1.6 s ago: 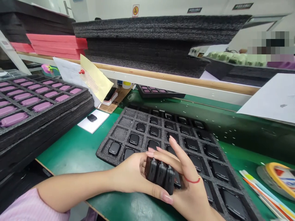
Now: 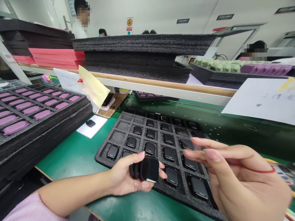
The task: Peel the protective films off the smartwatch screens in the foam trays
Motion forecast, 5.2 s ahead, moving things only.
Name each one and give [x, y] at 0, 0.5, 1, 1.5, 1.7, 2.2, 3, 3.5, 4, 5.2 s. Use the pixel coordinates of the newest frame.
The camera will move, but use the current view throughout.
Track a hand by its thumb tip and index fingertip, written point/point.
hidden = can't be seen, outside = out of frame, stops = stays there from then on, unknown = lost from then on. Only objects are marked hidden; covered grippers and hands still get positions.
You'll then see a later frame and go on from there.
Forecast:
small stack of black smartwatches: [142, 170] [139, 169] [138, 170] [135, 169] [136, 169] [142, 190] [136, 167] [136, 170] [136, 172] [146, 179]
black smartwatch: [151, 169] [150, 169] [149, 167] [150, 170] [153, 163] [119, 137] [117, 137] stops
black smartwatch: hidden hidden hidden hidden hidden hidden [144, 162] [148, 168] [148, 168] [126, 126]
clear protective film: [187, 143] [164, 155] hidden hidden hidden hidden hidden hidden hidden hidden
clear protective film: hidden hidden hidden hidden hidden hidden [143, 161] [169, 139] hidden hidden
left hand: [144, 152]/[161, 167] [143, 149]/[159, 169] [143, 151]/[156, 170] [146, 149]/[155, 173] [146, 152]/[156, 167] [157, 184]/[163, 204] [139, 142]/[150, 166] [141, 144]/[162, 164] [144, 147]/[159, 167] [153, 159]/[155, 182]
right hand: [203, 148]/[204, 156] [177, 176]/[167, 170] unknown

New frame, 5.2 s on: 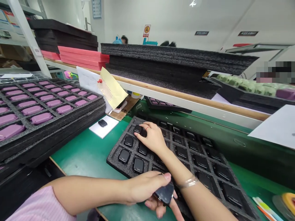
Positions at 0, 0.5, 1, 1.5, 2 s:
small stack of black smartwatches: [165, 190] [165, 179] [167, 175] [170, 179] [168, 182]
clear protective film: hidden [165, 179] [187, 167] [192, 167] [170, 177]
left hand: [176, 171]/[173, 196] [165, 155]/[174, 178] [162, 152]/[175, 173] [165, 155]/[181, 177] [172, 163]/[173, 180]
right hand: [136, 132]/[139, 128] [165, 178]/[171, 163] [193, 166]/[193, 173] [203, 179]/[202, 179] [167, 197]/[167, 174]

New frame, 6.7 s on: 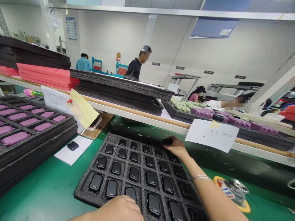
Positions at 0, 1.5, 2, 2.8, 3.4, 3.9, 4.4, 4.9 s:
stack of four black smartwatches: [167, 141] [144, 198] [135, 200] [141, 201] [140, 204] [138, 203] [138, 203] [135, 200]
right hand: [162, 141]/[165, 139] [131, 204]/[142, 158] [128, 201]/[137, 162] [126, 208]/[139, 163] [126, 212]/[136, 171] outside/[134, 172] outside/[134, 174] [125, 208]/[137, 167]

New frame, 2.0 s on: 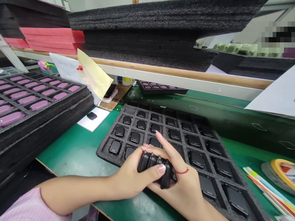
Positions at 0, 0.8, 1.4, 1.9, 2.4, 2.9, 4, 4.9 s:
stack of four black smartwatches: [155, 168] [162, 171] [162, 175] [160, 173] [159, 173] [155, 169] stops
left hand: [167, 166]/[161, 154] [150, 148]/[163, 155] [154, 158]/[164, 154] [178, 202]/[163, 157] [176, 202]/[163, 158] [174, 190]/[161, 159] [163, 176]/[156, 156] [161, 173]/[156, 156]
right hand: [147, 167]/[159, 131] [143, 173]/[162, 132] [144, 177]/[158, 140] [158, 196]/[155, 141] [158, 196]/[155, 143] [143, 173]/[159, 137] [143, 171]/[158, 135] [143, 170]/[158, 136]

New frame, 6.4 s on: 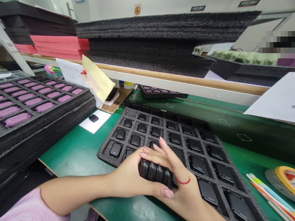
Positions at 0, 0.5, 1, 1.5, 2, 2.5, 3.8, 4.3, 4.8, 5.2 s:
stack of four black smartwatches: [156, 173] [158, 185] [158, 183] [158, 176] [161, 173] [161, 172] [156, 170] [155, 173] [156, 181] [158, 185]
left hand: [175, 200]/[162, 160] [170, 204]/[172, 171] [170, 198]/[175, 172] [169, 200]/[172, 155] [176, 202]/[173, 168] [172, 202]/[166, 161] [165, 176]/[157, 159] [174, 199]/[166, 164] [169, 201]/[168, 168] [164, 197]/[173, 172]
right hand: [143, 182]/[160, 140] [190, 160]/[175, 131] [176, 161]/[146, 141] [143, 184]/[158, 133] [148, 181]/[156, 144] [148, 177]/[169, 133] [149, 172]/[158, 134] [146, 178]/[158, 143] [195, 172]/[175, 132] [180, 165]/[153, 136]

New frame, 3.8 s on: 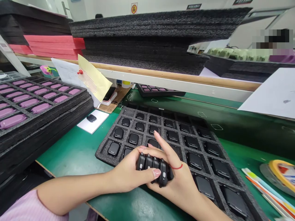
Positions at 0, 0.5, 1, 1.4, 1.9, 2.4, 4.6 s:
stack of four black smartwatches: [153, 168] [151, 170] [153, 178] [154, 182] [154, 181] [154, 170] [141, 166]
left hand: [162, 173]/[154, 157] [170, 196]/[162, 162] [165, 197]/[164, 165] [161, 194]/[169, 169] [162, 188]/[172, 169] [170, 196]/[160, 146] [144, 159]/[156, 156]
right hand: [146, 170]/[155, 132] [143, 176]/[154, 141] [189, 168]/[171, 130] [175, 162]/[150, 134] [159, 183]/[146, 137] [144, 172]/[157, 137] unknown

